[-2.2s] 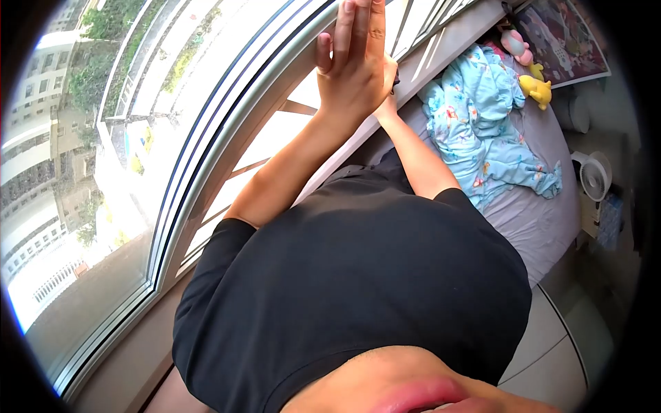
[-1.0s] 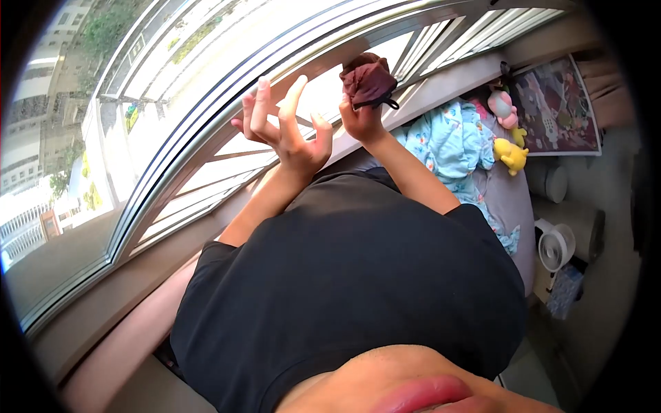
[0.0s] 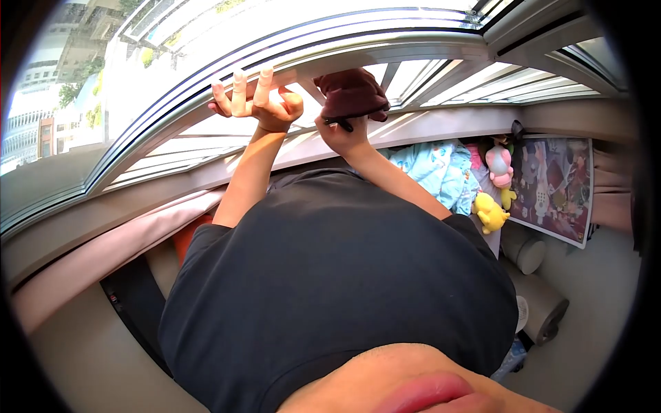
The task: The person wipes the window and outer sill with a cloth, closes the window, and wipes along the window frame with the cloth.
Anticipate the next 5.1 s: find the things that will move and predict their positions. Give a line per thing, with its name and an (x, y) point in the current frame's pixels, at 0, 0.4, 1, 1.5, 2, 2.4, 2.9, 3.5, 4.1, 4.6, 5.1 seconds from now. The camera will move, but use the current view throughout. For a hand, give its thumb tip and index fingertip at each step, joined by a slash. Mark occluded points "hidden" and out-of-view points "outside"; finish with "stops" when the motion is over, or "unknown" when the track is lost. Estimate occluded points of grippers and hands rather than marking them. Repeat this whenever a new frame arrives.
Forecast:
maroon cloth: (352, 94) (370, 92) (350, 104) (361, 106) (362, 111) (362, 125) (351, 127) (410, 90) (413, 83) (401, 108) (391, 118)
left hand: (281, 89)/(264, 68) (283, 90)/(269, 69) (284, 101)/(284, 78) (281, 100)/(284, 77) (277, 92)/(275, 77) (276, 91)/(274, 75) (277, 91)/(280, 77) (277, 96)/(281, 75) (354, 82)/(392, 72) (357, 65)/(388, 55) (358, 63)/(388, 55)
right hand: (321, 115)/(324, 100) (334, 103)/(337, 81) (332, 104)/(352, 86) (340, 102)/(347, 90) (336, 111)/(342, 102) (338, 121)/(346, 121) (332, 122)/(330, 128) (378, 83)/(385, 71) (388, 80)/(396, 62) (380, 102)/(385, 92) (371, 119)/(372, 126)

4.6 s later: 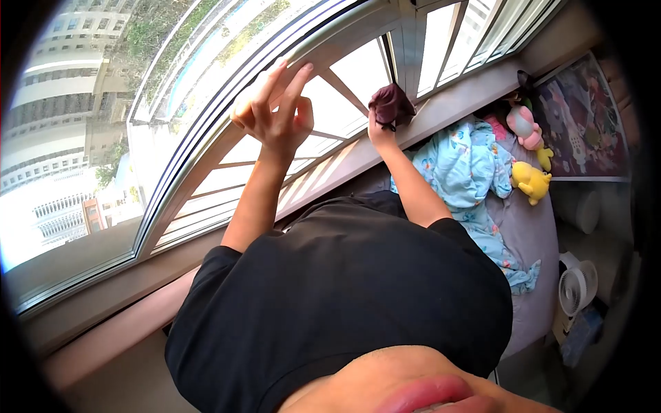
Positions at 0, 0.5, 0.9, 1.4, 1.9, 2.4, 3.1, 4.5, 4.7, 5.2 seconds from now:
maroon cloth: (391, 106) (395, 120) (381, 123) (353, 94) (357, 124) (392, 100) (425, 55) (418, 78) (418, 75) (423, 107)
left hand: (290, 91)/(309, 69) (290, 89)/(308, 69) (296, 84)/(310, 72) (293, 92)/(296, 70) (295, 111)/(294, 81) (298, 116)/(288, 86) (358, 30)/(378, 22) (359, 35)/(380, 10) (366, 45)/(389, 25) (369, 47)/(384, 44)
right hand: (370, 108)/(371, 97) (376, 127)/(381, 134) (369, 128)/(369, 129) (322, 109)/(331, 84) (328, 117)/(330, 100) (348, 94)/(361, 73) (391, 69)/(397, 43) (397, 91)/(398, 66) (387, 86)/(384, 69) (399, 107)/(408, 108)

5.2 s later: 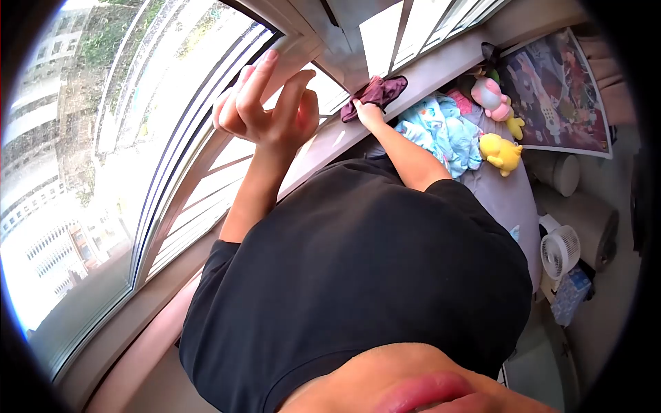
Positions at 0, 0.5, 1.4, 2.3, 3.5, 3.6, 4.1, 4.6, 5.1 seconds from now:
maroon cloth: (378, 94) (375, 63) (386, 49) (386, 85) (385, 84) (389, 81) (419, 41) (419, 36) (423, 34)
left hand: (291, 84)/(307, 79) (291, 67)/(302, 73) (292, 78)/(299, 84) (279, 71)/(300, 75) (288, 71)/(298, 80) stops
right hand: (353, 98)/(363, 96) (337, 80)/(333, 64) (355, 69)/(356, 48) (377, 102)/(381, 96) (387, 87)/(376, 76) (398, 85)/(389, 71) (398, 38)/(400, 29) (397, 11)/(401, 14) (394, 18)/(399, 22)

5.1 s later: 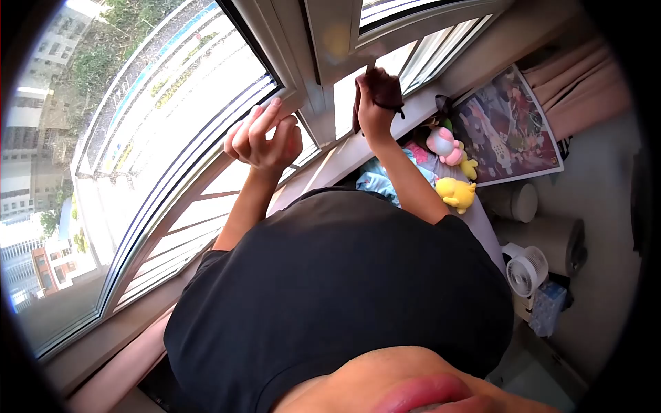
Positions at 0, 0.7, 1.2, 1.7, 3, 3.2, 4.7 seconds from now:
maroon cloth: (380, 91) (384, 89) (371, 113) (365, 127) (398, 75) (397, 80) (366, 130)
left hand: (281, 117)/(287, 125) (282, 117)/(288, 129) (279, 111)/(290, 123) (278, 110)/(288, 117) (391, 71)/(409, 54) (382, 65)/(400, 42) (373, 65)/(388, 44)
right hand: (359, 79)/(363, 82) (362, 79)/(366, 77) (353, 111)/(355, 113) (350, 128)/(355, 126) (381, 70)/(377, 69) (394, 70)/(388, 71) (377, 113)/(369, 116)

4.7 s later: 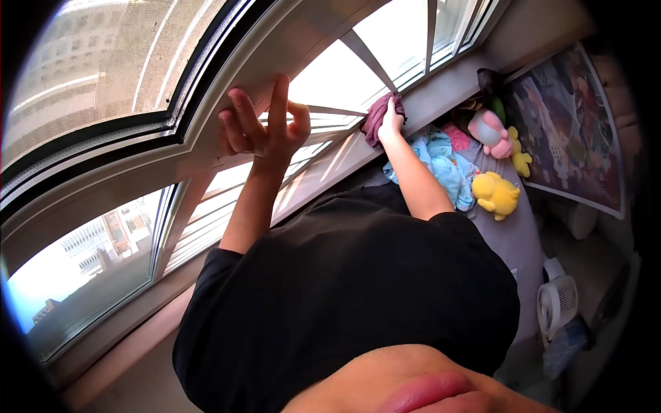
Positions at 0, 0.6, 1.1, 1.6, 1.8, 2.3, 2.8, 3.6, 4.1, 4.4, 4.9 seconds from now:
maroon cloth: (380, 118) (378, 119) (377, 95) (353, 86) (357, 89) (375, 102) (383, 53) (376, 72) (380, 80) (377, 77) (388, 55)
left hand: (283, 99)/(279, 73) (298, 102)/(293, 78) (269, 121)/(271, 121) (295, 137)/(288, 128) (298, 138)/(291, 130) (294, 131)/(297, 125) (293, 114)/(300, 109) (252, 119)/(254, 100) (259, 113)/(261, 111) (260, 103)/(262, 110) (262, 101)/(269, 111)
right hand: (393, 97)/(386, 99) (367, 113)/(367, 115) (362, 96)/(359, 92) (326, 86)/(330, 65) (325, 87)/(331, 63) (335, 90)/(338, 71) (335, 53)/(336, 45) (331, 59)/(345, 53) (347, 71)/(358, 64) (346, 67)/(354, 59) (353, 68)/(361, 46)

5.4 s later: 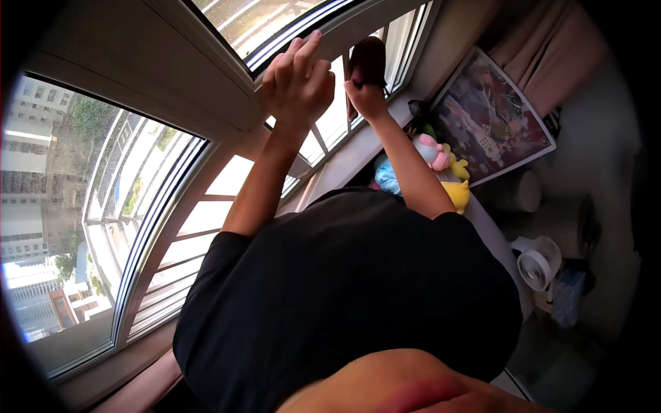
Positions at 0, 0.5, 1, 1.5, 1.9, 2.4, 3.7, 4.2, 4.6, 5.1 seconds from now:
maroon cloth: (367, 64) (378, 58) (372, 81) (367, 126) (366, 117) (359, 76) (400, 55) (389, 52) (383, 86) (391, 59)
left hand: (318, 65)/(318, 73) (320, 65)/(319, 74) (320, 65)/(324, 75) (316, 64)/(321, 77) (322, 61)/(320, 74) (324, 69)/(322, 78) (324, 68)/(322, 78) (323, 64)/(322, 75) (323, 62)/(322, 73) (350, 66)/(356, 73)
right hand: (346, 86)/(355, 58) (353, 72)/(362, 45) (354, 92)/(360, 74) (349, 135)/(354, 140) (351, 126)/(350, 119) (346, 98)/(342, 73) (395, 43)/(399, 36) (380, 37)/(387, 37) (375, 74)/(380, 75) (379, 47)/(379, 50)

